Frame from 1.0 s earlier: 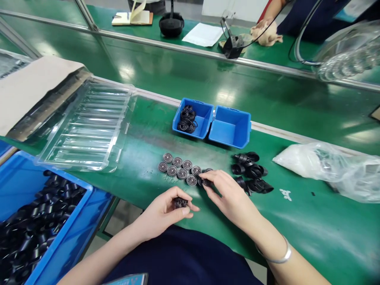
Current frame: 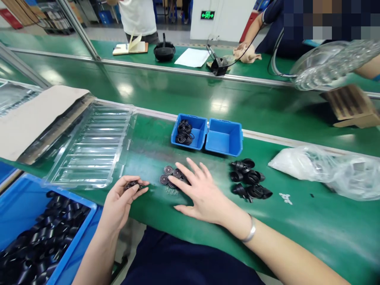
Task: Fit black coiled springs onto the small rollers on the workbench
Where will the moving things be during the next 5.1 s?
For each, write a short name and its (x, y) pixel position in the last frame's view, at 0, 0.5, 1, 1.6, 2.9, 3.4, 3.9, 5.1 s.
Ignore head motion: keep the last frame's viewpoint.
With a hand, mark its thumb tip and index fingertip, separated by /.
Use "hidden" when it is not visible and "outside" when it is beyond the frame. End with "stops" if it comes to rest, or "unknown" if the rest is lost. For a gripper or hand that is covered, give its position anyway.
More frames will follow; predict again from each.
bunch of black coiled springs: (132, 186) (134, 182) (162, 189) (193, 211) (339, 238) (343, 241) (340, 243) (344, 249)
cluster of small round black rollers: (177, 178) (177, 185) (183, 187) (215, 212) outside outside outside outside
left hand: (140, 184)/(139, 180) (141, 181)/(140, 178) (173, 189)/(177, 176) (205, 215)/(204, 197) (370, 255)/(362, 240) (368, 255)/(366, 248) (368, 256)/(360, 252) (368, 260)/(364, 262)
right hand: (178, 207)/(171, 177) (175, 200)/(171, 186) (175, 210)/(176, 179) (207, 240)/(207, 206) (360, 252)/(369, 226) (372, 246)/outside outside outside

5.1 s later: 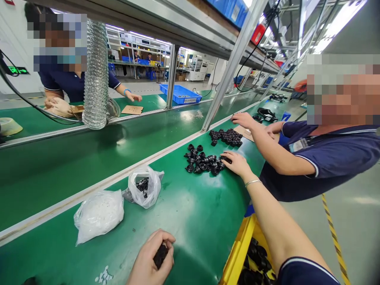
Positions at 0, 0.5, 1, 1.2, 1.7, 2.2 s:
bunch of black coiled springs: (160, 255) (160, 254) (163, 248) (163, 246) outside outside
cluster of small round black rollers: (227, 160) (228, 148) (228, 148) hidden hidden hidden
left hand: (171, 246)/(175, 245) (170, 243)/(174, 247) (172, 242)/(174, 240) (173, 242)/(174, 236) outside/(137, 280) outside
right hand: (222, 161)/(221, 156) (243, 144)/(244, 143) (227, 194)/(225, 190) (204, 222)/(199, 221) (176, 253)/(169, 255) outside

